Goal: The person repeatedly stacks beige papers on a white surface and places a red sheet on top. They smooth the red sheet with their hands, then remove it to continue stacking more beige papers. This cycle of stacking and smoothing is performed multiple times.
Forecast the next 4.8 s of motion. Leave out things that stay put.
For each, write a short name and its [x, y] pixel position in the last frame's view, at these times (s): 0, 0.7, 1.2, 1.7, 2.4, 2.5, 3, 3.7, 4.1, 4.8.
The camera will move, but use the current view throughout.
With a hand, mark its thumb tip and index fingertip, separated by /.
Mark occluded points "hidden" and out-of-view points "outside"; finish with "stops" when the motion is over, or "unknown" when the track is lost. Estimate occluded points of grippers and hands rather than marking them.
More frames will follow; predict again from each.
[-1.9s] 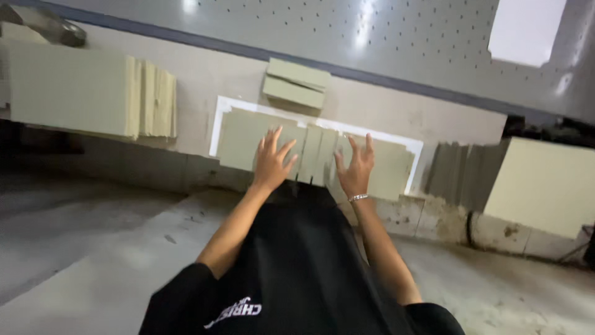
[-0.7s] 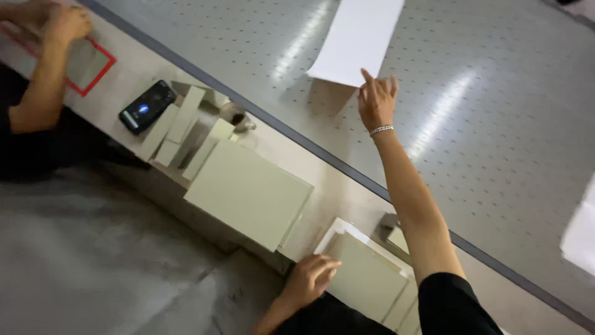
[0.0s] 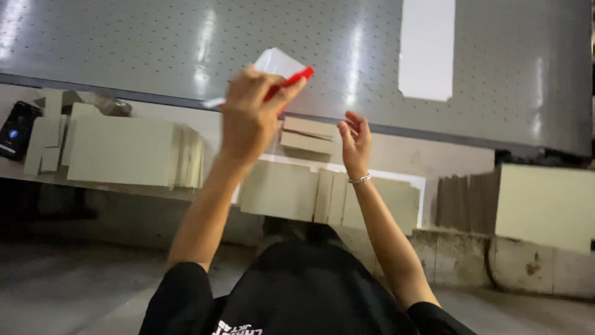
red cover sheet with white back: [279, 73] [246, 146] [313, 185] [333, 194] [334, 194] [333, 193] [332, 195] [327, 196] stops
right hand: [341, 123]/[348, 113] [361, 130]/[363, 117] [405, 190]/[410, 173] [408, 205]/[414, 192] stops

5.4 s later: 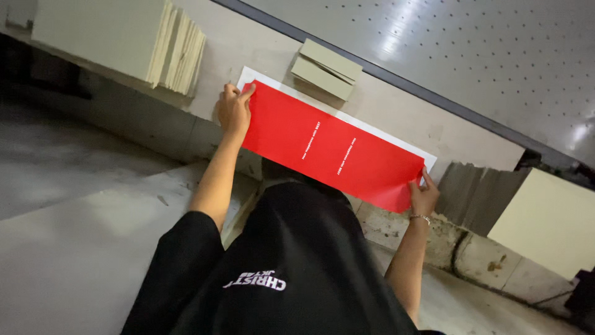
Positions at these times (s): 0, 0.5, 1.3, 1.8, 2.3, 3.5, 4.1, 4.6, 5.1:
red cover sheet with white back: [329, 149] [329, 147] [329, 147] [329, 147] [329, 147] [329, 147] [329, 147] [342, 129] outside
large beige board: hidden hidden hidden hidden hidden hidden hidden [282, 131] outside
large beige board: hidden hidden hidden hidden hidden hidden hidden [382, 172] [463, 6]
narrow beige strip: hidden hidden hidden hidden hidden hidden hidden [326, 150] outside
narrow beige strip: hidden hidden hidden hidden hidden hidden hidden [340, 156] outside
left hand: [247, 102]/[253, 91] [269, 106]/[254, 81] [365, 179]/[372, 158] [278, 109]/[269, 84] [278, 110]/[272, 86] [301, 172]/[313, 144] [313, 168]/[327, 167] [257, 103]/[252, 98] outside
right hand: [411, 182]/[424, 169] [343, 138]/[355, 127] [408, 155]/[428, 144] [317, 136]/[327, 120] [400, 161]/[418, 148] [376, 164]/[401, 152] [335, 178]/[327, 163] [423, 168]/[433, 170] outside

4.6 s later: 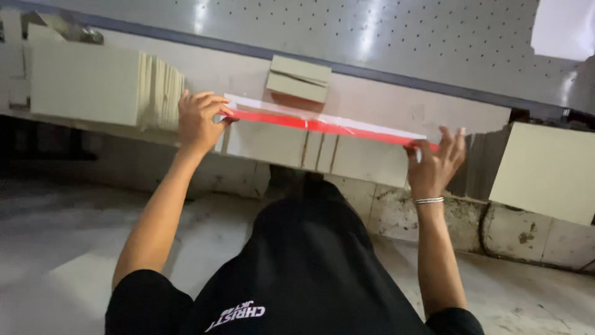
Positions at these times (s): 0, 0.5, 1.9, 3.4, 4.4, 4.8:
red cover sheet with white back: [321, 127] outside outside outside hidden hidden
large beige board: [549, 170] [549, 170] [563, 177] [373, 160] stops
large beige board: [86, 84] [86, 84] [86, 84] [86, 84] [227, 115] [262, 143]
large beige board: [267, 142] outside outside outside hidden hidden
large beige board: [370, 160] outside outside hidden hidden hidden
narrow beige strip: [312, 151] outside outside hidden hidden hidden
narrow beige strip: [327, 154] outside outside hidden hidden hidden
left hand: [236, 120]/[229, 116] outside [286, 151]/[287, 143] [166, 114]/[161, 98] [241, 141]/[255, 136] [282, 172]/[291, 163]
right hand: [406, 146]/[415, 145] outside [536, 209]/[530, 194] [347, 182]/[340, 173] [371, 163]/[385, 152] [376, 173]/[388, 164]

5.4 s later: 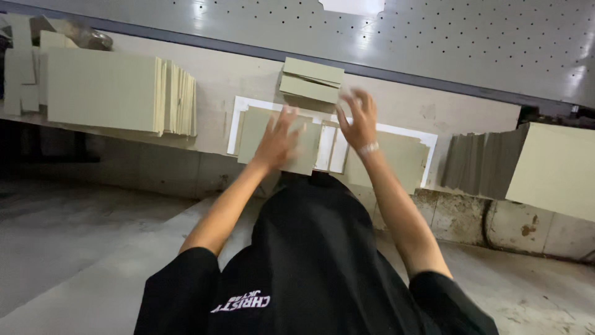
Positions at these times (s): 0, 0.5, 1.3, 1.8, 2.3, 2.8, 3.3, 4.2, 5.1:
red cover sheet with white back: [351, 6] [351, 6] [351, 6] [351, 6] [351, 6] [351, 6] [351, 6] [351, 6] outside
narrow beige strip: hidden [304, 73] [327, 144] [328, 147] [324, 156] stops
narrow beige strip: hidden [311, 64] [346, 150] [342, 149] [340, 159] stops
left hand: [302, 148]/[303, 125] [295, 95]/[298, 83] [325, 171]/[329, 149] [328, 170]/[331, 148] [327, 165]/[334, 142] [329, 161]/[334, 142] [283, 147]/[275, 128] [265, 148]/[263, 132] [222, 33]/[179, 28]
right hand: [337, 107]/[341, 95] [326, 82]/[327, 65] [336, 171]/[348, 155] [334, 166]/[340, 152] [335, 158]/[346, 133] [341, 156]/[351, 132] [359, 130]/[374, 114] outside outside

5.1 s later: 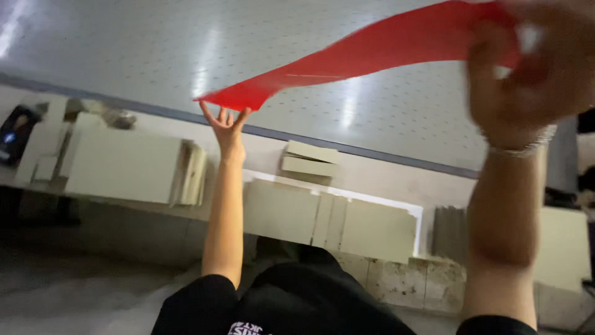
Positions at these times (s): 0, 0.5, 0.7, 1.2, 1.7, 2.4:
red cover sheet with white back: [358, 54] [369, 163] [326, 201] [322, 212] stops
left hand: [244, 107]/[205, 102] [249, 150]/[238, 134] [237, 181]/[243, 171] [242, 187]/[250, 174] [240, 191]/[250, 174] [240, 194]/[250, 178]
right hand: [509, 18]/[515, 39] [527, 171]/[527, 174] [429, 213]/[431, 198] [407, 226]/[411, 215] stops

